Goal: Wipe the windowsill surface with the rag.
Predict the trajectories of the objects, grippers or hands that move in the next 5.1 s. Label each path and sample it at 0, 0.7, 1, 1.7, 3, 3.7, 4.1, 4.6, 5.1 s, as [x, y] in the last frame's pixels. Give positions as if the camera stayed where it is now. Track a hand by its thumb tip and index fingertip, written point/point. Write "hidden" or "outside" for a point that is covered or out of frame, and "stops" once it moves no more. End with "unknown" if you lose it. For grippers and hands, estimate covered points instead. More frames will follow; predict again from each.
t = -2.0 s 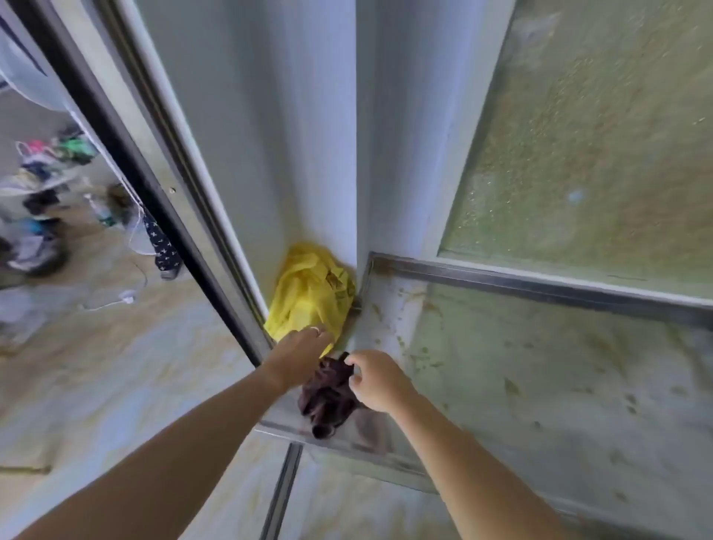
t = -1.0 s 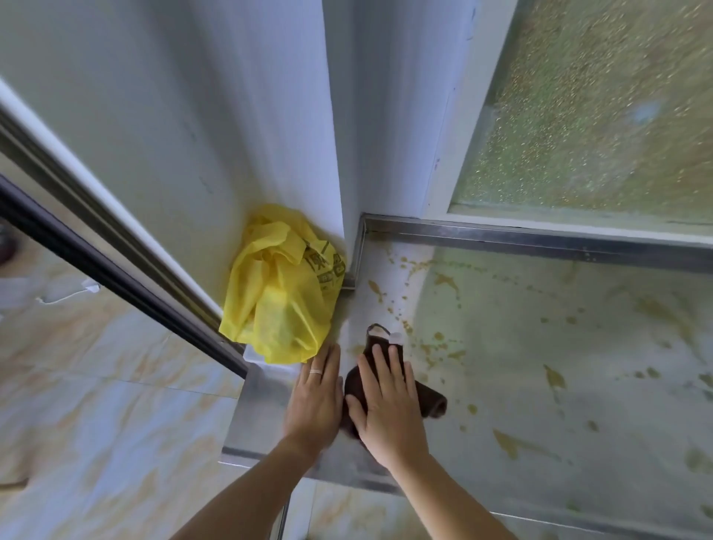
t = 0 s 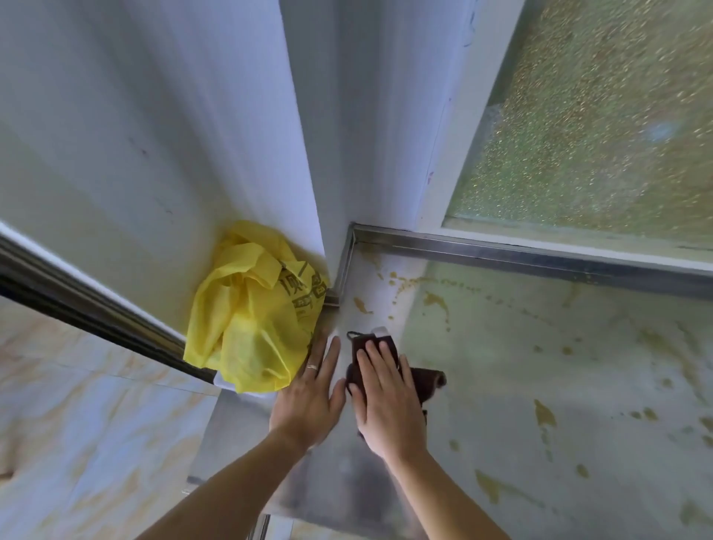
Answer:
dark brown rag: [390, 381] [414, 344] [392, 301] [432, 286] [559, 344] [472, 329] [468, 406] [507, 439] [594, 359]
left hand: [341, 375]/[330, 337] [356, 342]/[352, 315] [356, 344]/[350, 313] [358, 346]/[353, 321] [380, 333]/[374, 312] [379, 382]/[378, 344] [378, 389]/[376, 355] [436, 402]/[432, 363] [433, 402]/[430, 364]
right hand: [356, 381]/[365, 351] [387, 351]/[382, 327] [364, 300]/[365, 279] [407, 275]/[419, 258] [545, 323]/[544, 322] [445, 325]/[442, 309] [445, 387]/[444, 372] [474, 433]/[473, 403] [573, 339]/[573, 330]

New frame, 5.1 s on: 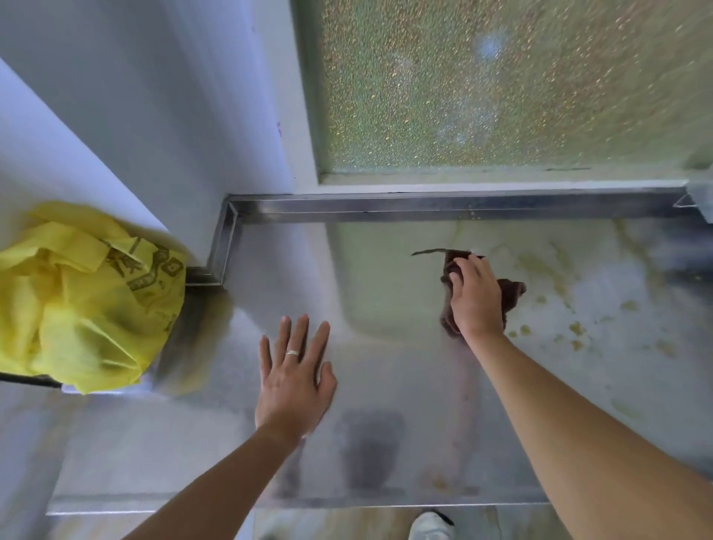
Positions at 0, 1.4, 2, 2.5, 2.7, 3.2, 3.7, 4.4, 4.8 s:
dark brown rag: [479, 292] [531, 252] [476, 372] [506, 291] [510, 291] [452, 422] [519, 417] [605, 355] [569, 379]
left hand: [323, 364]/[320, 327] [380, 308]/[374, 273] [407, 364]/[391, 326] [412, 359]/[397, 317] [413, 357]/[398, 317] [401, 375]/[394, 337] [399, 379]/[393, 337] [401, 382]/[390, 345] [493, 338]/[480, 303]
right hand: [458, 276]/[461, 268] [507, 242]/[512, 232] [444, 390]/[440, 362] [482, 295]/[477, 279] [491, 285]/[488, 276] [419, 428]/[422, 394] [479, 417]/[491, 387] [619, 338]/[619, 320] [541, 392]/[532, 358]

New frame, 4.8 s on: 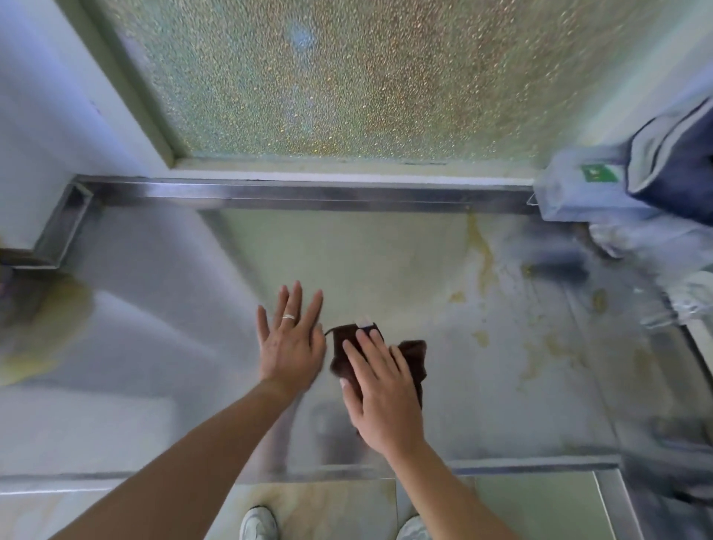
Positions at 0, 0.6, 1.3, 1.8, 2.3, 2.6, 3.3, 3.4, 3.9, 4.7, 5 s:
dark brown rag: [379, 363] [413, 249] [509, 240] [411, 245] [542, 340] [563, 341] [458, 337] [461, 352] [469, 324] [440, 314] [479, 271]
left hand: [314, 324]/[315, 291] [348, 272]/[334, 243] [351, 272]/[336, 239] [349, 272]/[333, 239] [363, 279]/[350, 251] [408, 298]/[390, 263] [401, 292]/[396, 266] [401, 294]/[396, 269] [404, 301]/[399, 278] [364, 287]/[365, 270] [351, 271]/[344, 242]
right hand: [349, 375]/[351, 343] [389, 246]/[394, 229] [490, 228]/[503, 219] [389, 246]/[389, 231] [539, 337]/[552, 320] [543, 318]/[554, 302] [438, 329]/[427, 307] [462, 326]/[453, 311] [455, 315]/[490, 296] [447, 300]/[438, 284] [481, 257]/[497, 242]

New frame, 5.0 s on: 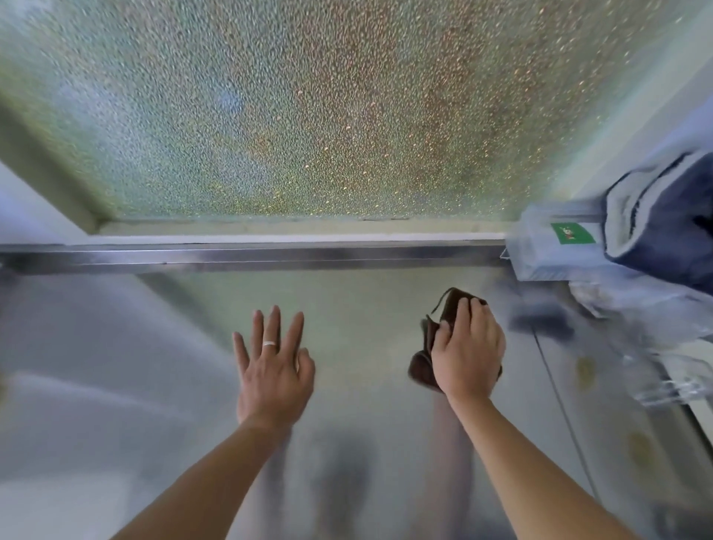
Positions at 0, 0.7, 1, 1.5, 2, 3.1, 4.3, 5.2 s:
dark brown rag: [450, 341] [360, 314] [454, 308] [426, 320] [367, 341] [390, 367] [539, 473] [636, 485]
left hand: [300, 350]/[294, 314] [299, 350]/[292, 314] [301, 350]/[294, 313] [301, 349]/[294, 312] [301, 348]/[294, 312] [251, 372]/[249, 331] [414, 450]/[417, 408] [455, 437]/[452, 388]
right hand: [451, 325]/[469, 306] [354, 302]/[350, 278] [448, 294]/[455, 277] [427, 305]/[429, 286] [363, 330]/[359, 306] [378, 345]/[395, 321] [548, 467]/[548, 445] [616, 473]/[648, 456]

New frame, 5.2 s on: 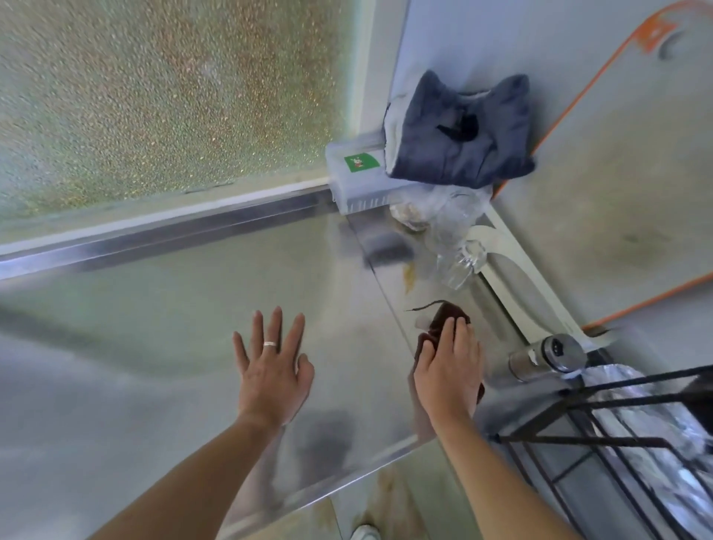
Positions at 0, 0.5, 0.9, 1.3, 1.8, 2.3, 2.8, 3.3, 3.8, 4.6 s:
dark brown rag: [448, 347] [418, 295] [379, 245] [372, 276] [413, 336] [381, 271] [361, 246] [278, 244] [152, 273] outside
left hand: [301, 358]/[296, 320] [330, 309]/[323, 276] [330, 307]/[323, 273] [330, 304]/[321, 272] [330, 319]/[324, 288] [331, 287]/[327, 260] [330, 278]/[328, 253] [201, 276]/[208, 256] [49, 315]/[63, 292] outside
right hand: [432, 344]/[455, 324] [405, 288]/[422, 271] [366, 239]/[371, 223] [363, 277]/[356, 259] [413, 338]/[414, 320] [366, 270]/[374, 249] [343, 235]/[346, 218] [264, 236]/[263, 223] [131, 272]/[123, 254] outside

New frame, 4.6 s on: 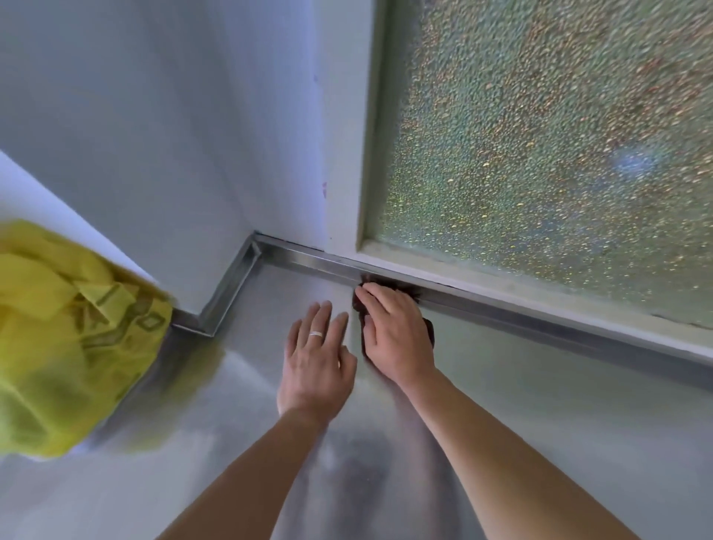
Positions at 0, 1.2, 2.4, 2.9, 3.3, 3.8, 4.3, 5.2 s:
dark brown rag: [390, 321] [310, 290] [568, 384] [709, 434] [622, 400] outside outside outside
left hand: [340, 349]/[340, 318] [290, 350]/[281, 312] [509, 406]/[491, 358] [509, 407]/[491, 360] [512, 408]/[493, 361] [517, 426]/[496, 377] outside outside
right hand: [375, 316]/[365, 292] [296, 295]/[283, 273] [548, 373]/[540, 340] outside/[707, 395] [607, 385]/[596, 356] outside outside outside

